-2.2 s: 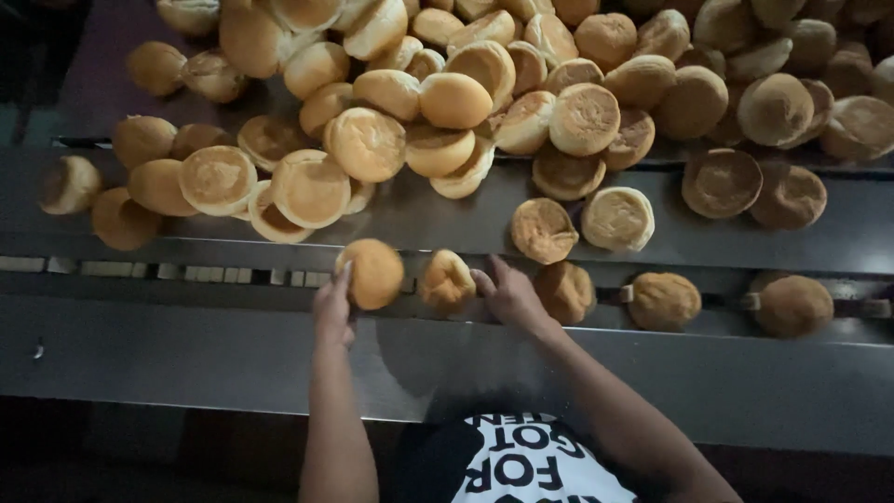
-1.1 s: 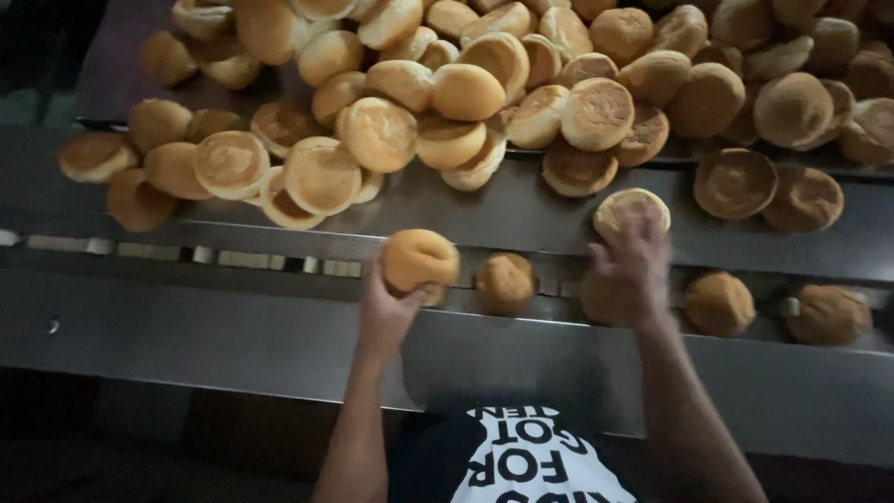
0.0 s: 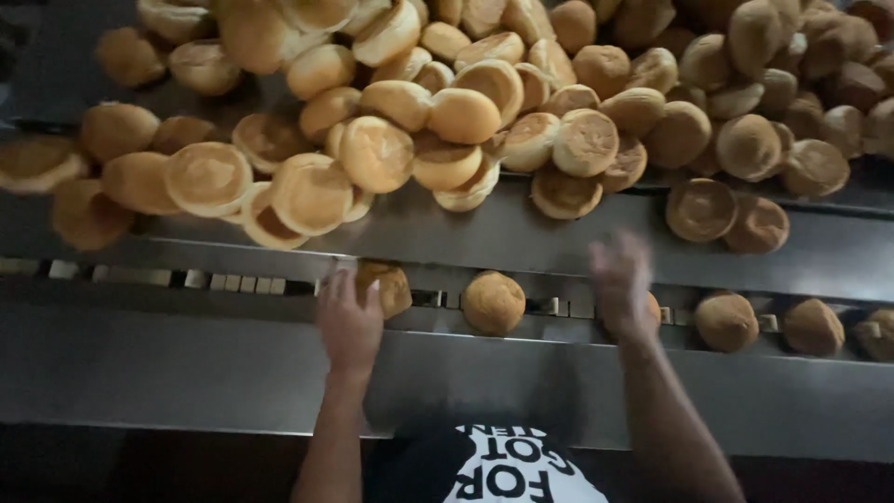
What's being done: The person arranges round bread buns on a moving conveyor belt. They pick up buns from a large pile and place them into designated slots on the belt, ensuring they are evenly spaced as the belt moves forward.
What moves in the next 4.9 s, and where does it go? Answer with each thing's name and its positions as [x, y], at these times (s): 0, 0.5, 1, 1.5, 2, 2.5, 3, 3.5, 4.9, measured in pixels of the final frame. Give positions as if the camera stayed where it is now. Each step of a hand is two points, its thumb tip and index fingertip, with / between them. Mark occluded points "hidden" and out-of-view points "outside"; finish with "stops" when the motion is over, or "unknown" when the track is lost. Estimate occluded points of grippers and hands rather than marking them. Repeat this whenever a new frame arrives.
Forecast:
creased golden bun: [381, 289] [670, 275] [670, 275] [670, 275] [670, 275] [670, 275] [670, 275] [670, 275] hidden
round golden bun: [566, 191] [566, 191] [566, 195] [437, 259] [482, 302] outside stops
round golden bun: [701, 210] [684, 205] [663, 223] [546, 304] [758, 311] stops
dented golden bun: [756, 224] [756, 224] [756, 224] [756, 224] [756, 224] [756, 221] [662, 249] [598, 301] outside
round golden bun: [585, 141] [585, 141] [585, 141] [585, 141] [585, 141] [585, 141] [585, 141] [491, 227] [814, 322]
round golden bun: [624, 162] [624, 162] [624, 162] [624, 162] [624, 162] [624, 162] [624, 162] [624, 162] [609, 253]
left hand: [377, 283]/[355, 267] [579, 245]/[585, 202] [557, 203]/[542, 194] [384, 256]/[382, 247] [393, 293]/[381, 279] [578, 271]/[576, 243] [576, 219]/[588, 189] [437, 226]/[445, 221] [531, 202]/[551, 182]
right hand: [602, 267]/[619, 241] [684, 240]/[709, 196] [651, 246]/[651, 244] [527, 311]/[524, 285] [618, 266]/[630, 246] [740, 248]/[773, 211] [651, 282]/[656, 249] [570, 329]/[578, 288] [588, 247]/[579, 238]

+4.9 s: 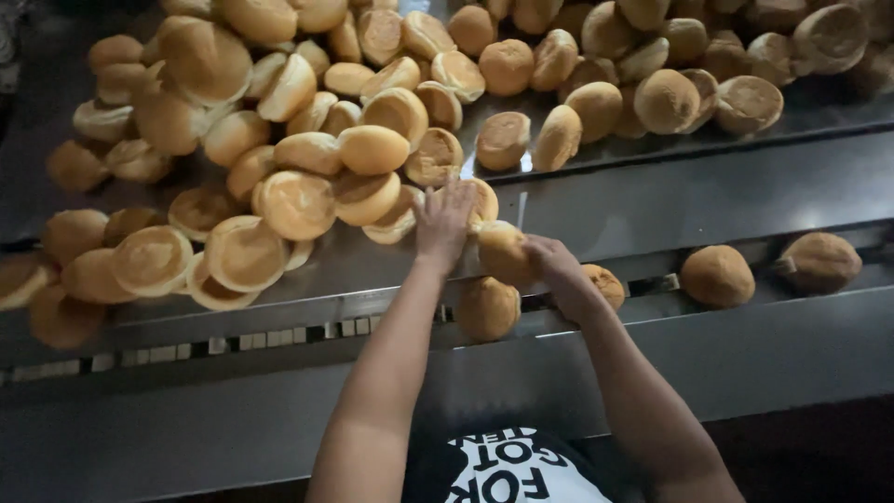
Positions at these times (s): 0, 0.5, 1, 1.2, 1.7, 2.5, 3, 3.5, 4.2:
round golden bun: [506, 251] [464, 316] [705, 293] [705, 293] [705, 293] [705, 293] [705, 293] [705, 293] hidden
round golden bun: [434, 156] [406, 182] [363, 234] [379, 265] [362, 329] [512, 316] stops
round golden bun: [478, 203] [460, 183] [460, 183] [461, 255] [476, 313] [567, 318] stops
pale-edged bun: [395, 218] [395, 218] [395, 218] [395, 218] [395, 218] [418, 239] [414, 284] [325, 344] [610, 280]
round golden bun: [556, 137] [556, 137] [556, 137] [556, 137] [556, 137] [553, 137] [548, 198] [445, 314] [645, 277]
round golden bun: [298, 204] [298, 204] [298, 204] [298, 204] [298, 204] [298, 204] [298, 204] [298, 204] [328, 257]
left hand: [458, 211]/[472, 187] [394, 184]/[396, 178] [341, 219]/[374, 213] [366, 248]/[390, 234] [359, 314]/[323, 321] [421, 260]/[412, 235] [404, 256]/[398, 269] [321, 331]/[328, 333] [380, 291]/[351, 255]
right hand: [520, 243]/[515, 234] [472, 292]/[466, 307] [470, 322]/[481, 251] [468, 291]/[477, 241] [485, 297]/[490, 286] [533, 156]/[585, 116] [576, 175]/[563, 183] [483, 322]/[467, 285] [425, 272]/[411, 234]

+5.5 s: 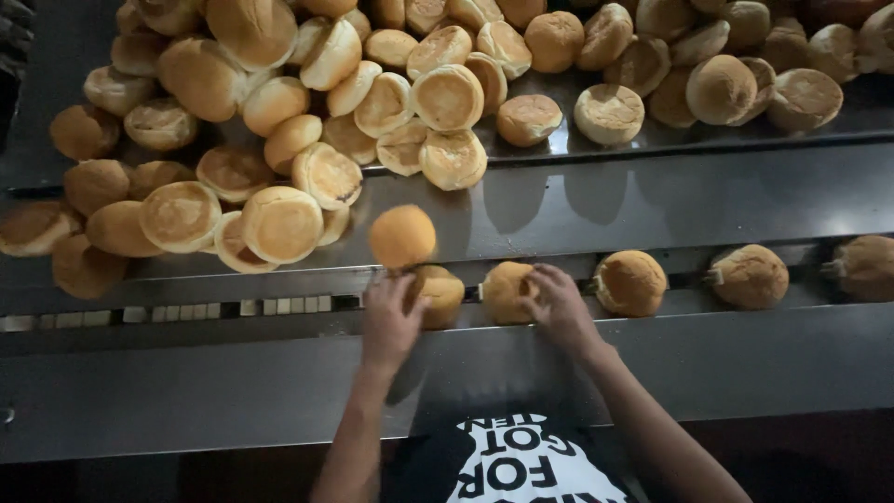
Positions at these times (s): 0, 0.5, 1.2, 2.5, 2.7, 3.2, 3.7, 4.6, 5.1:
round golden bun: [434, 296] [495, 273] [495, 273] [495, 273] [495, 273] [495, 273] [495, 273] [495, 273] hidden
round golden bun: [511, 292] [587, 269] [587, 269] [587, 269] [587, 269] [587, 269] hidden hidden hidden
smooth golden bun: [402, 236] [407, 240] [337, 292] [887, 224] stops
round golden bun: [453, 158] [444, 161] [467, 282] [620, 282] stops
round golden bun: [609, 113] [609, 113] [609, 113] [609, 113] [617, 104] [563, 240] [485, 290] [606, 280] [606, 280]
round golden bun: [805, 99] [805, 99] [805, 99] [805, 99] [805, 99] [798, 144] [625, 289] [691, 271] [691, 271]
round golden bun: [529, 119] [529, 119] [529, 119] [529, 119] [529, 119] [529, 119] [529, 119] [529, 119] [550, 141]
round golden bun: [721, 89] [721, 89] [721, 89] [721, 89] [721, 89] [721, 89] [721, 89] [721, 89] [723, 149]
left hand: [431, 292]/[413, 272] [430, 266]/[409, 223] [367, 308]/[332, 277] [662, 152]/[664, 92] [638, 152]/[638, 99] [553, 246]/[542, 239] [466, 300]/[446, 297] [605, 192]/[595, 158] [545, 148]/[522, 139]
right hand: [520, 303]/[525, 277] [450, 207]/[452, 161] [469, 268]/[466, 263] [811, 225]/[824, 213] [853, 144]/[890, 104] [814, 141]/[806, 131] [635, 294]/[607, 269] [730, 140]/[788, 87] [745, 134]/[725, 139]

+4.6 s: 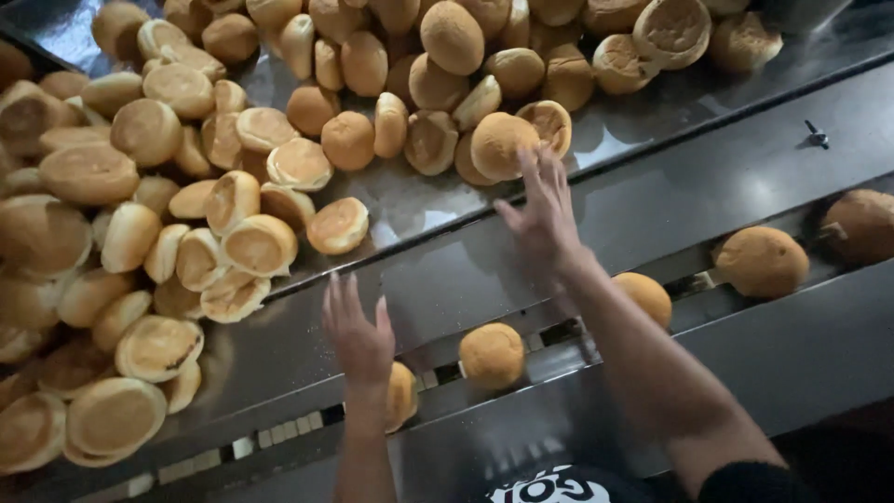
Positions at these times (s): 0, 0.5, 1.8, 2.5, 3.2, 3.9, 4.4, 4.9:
round golden bun: [337, 225] [346, 249] [349, 422] [541, 340] stops
round golden bun: [503, 145] [514, 207] [703, 288] [703, 288] [703, 288] [703, 288] [703, 288] hidden
round golden bun: hidden [474, 173] [474, 173] [425, 288] [410, 190] [315, 422] [556, 299] [556, 299]
round golden bun: [546, 129] [546, 129] [546, 129] [546, 129] [521, 111] [449, 368] [370, 471] [475, 394]
round golden bun: [430, 141] [430, 141] [430, 141] [430, 141] [431, 226] [433, 391] [364, 480] outside
left hand: [379, 301]/[352, 275] [352, 253]/[332, 248] [337, 408]/[334, 389] [395, 253]/[374, 228] [411, 220]/[403, 193] [310, 427]/[307, 401] [430, 463]/[386, 390] [290, 445]/[239, 419]
right hand: [497, 206]/[521, 146] [522, 190]/[522, 191] [480, 271]/[483, 235] [441, 314]/[418, 263] [528, 176]/[532, 95] [492, 378]/[491, 385] [441, 416]/[436, 414] [541, 388]/[542, 342]

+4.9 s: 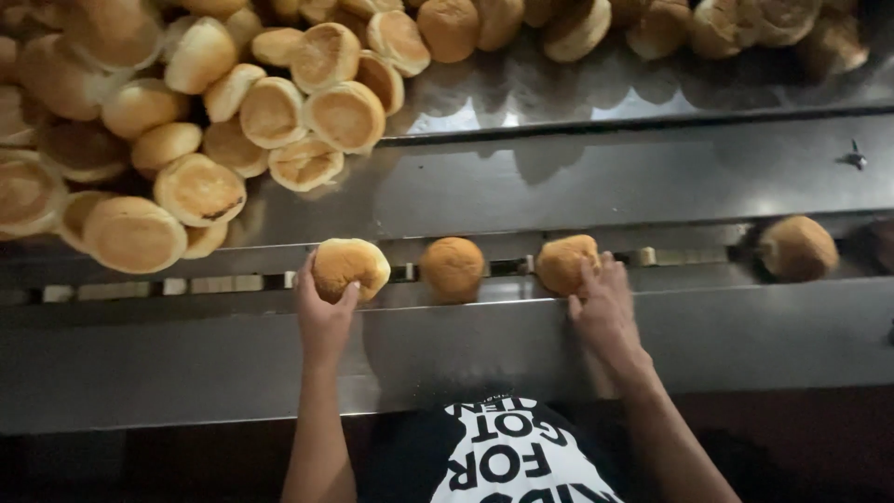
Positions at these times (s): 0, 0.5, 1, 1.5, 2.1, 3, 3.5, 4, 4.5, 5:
round golden bun: [567, 264] [746, 68] [746, 68] [746, 68] [746, 68] hidden hidden hidden hidden hidden
round golden bun: [349, 270] [427, 256] [746, 204] [746, 204] [746, 204] [746, 204] [746, 204] hidden hidden hidden
round golden bun: [577, 27] [577, 27] [562, 87] [498, 262] [482, 263] [482, 263] [482, 263] hidden hidden hidden
round golden bun: [448, 27] [448, 27] [448, 27] [448, 19] [400, 201] [346, 258] [404, 230] [585, 108] stops
round golden bun: [499, 20] [499, 20] [499, 20] [502, 13] [430, 241] [456, 260] [718, 173] stops
round golden bun: hidden outside outside outside outside outside outside outside [544, 91] [421, 243]
squashed golden bun: hidden [663, 25] [663, 25] [663, 25] [663, 25] [663, 25] [663, 25] outside [559, 111] [509, 213]
left hand: [357, 285]/[312, 252] [433, 273]/[404, 244] [485, 91]/[468, 36] [490, 57]/[482, 25] [400, 241]/[398, 220] [400, 296]/[398, 273] [450, 293]/[448, 267] [430, 305]/[427, 281] [476, 263]/[446, 211] [422, 272]/[394, 223]
right hand: [572, 300]/[585, 262] [573, 98]/[576, 50] [573, 104]/[569, 92] [520, 265]/[505, 269] [517, 267]/[533, 248] [467, 289]/[482, 245] [602, 109]/[630, 72] [616, 18]/outside [558, 123]/[559, 115] [509, 274]/[504, 275]

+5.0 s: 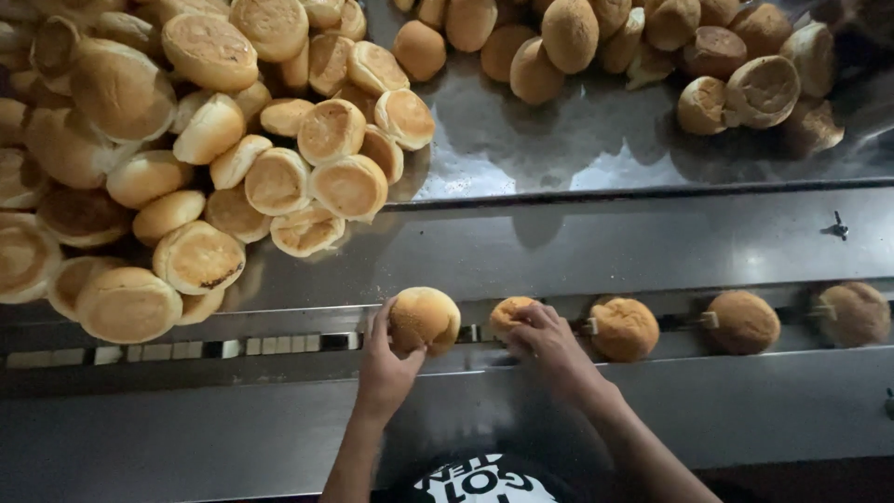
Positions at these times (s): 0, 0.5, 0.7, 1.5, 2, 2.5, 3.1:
round golden bun: [423, 320] [477, 335] [501, 334] stops
squashed golden bun: [514, 319] [562, 319] [599, 88] stops
round golden bun: [536, 70] [536, 70] [536, 70] [473, 81] [422, 249] [439, 270] [505, 291]
round golden bun: [570, 34] [570, 34] [570, 34] [497, 43] [499, 237] [475, 313] [620, 285]
round golden bun: hidden hidden hidden hidden [468, 195] [460, 224] [447, 271]
left hand: [424, 348]/[397, 298] [479, 372]/[464, 308] [479, 364]/[475, 328] [388, 282]/[368, 243] [438, 248]/[435, 229] [452, 284]/[453, 265] [451, 285]/[434, 251]
right hand: [509, 347]/[505, 346] [567, 303]/[563, 293] [572, 201]/[595, 167] [477, 74]/[508, 55] [522, 241]/[505, 247] [493, 339]/[486, 320] [596, 302]/[622, 286]

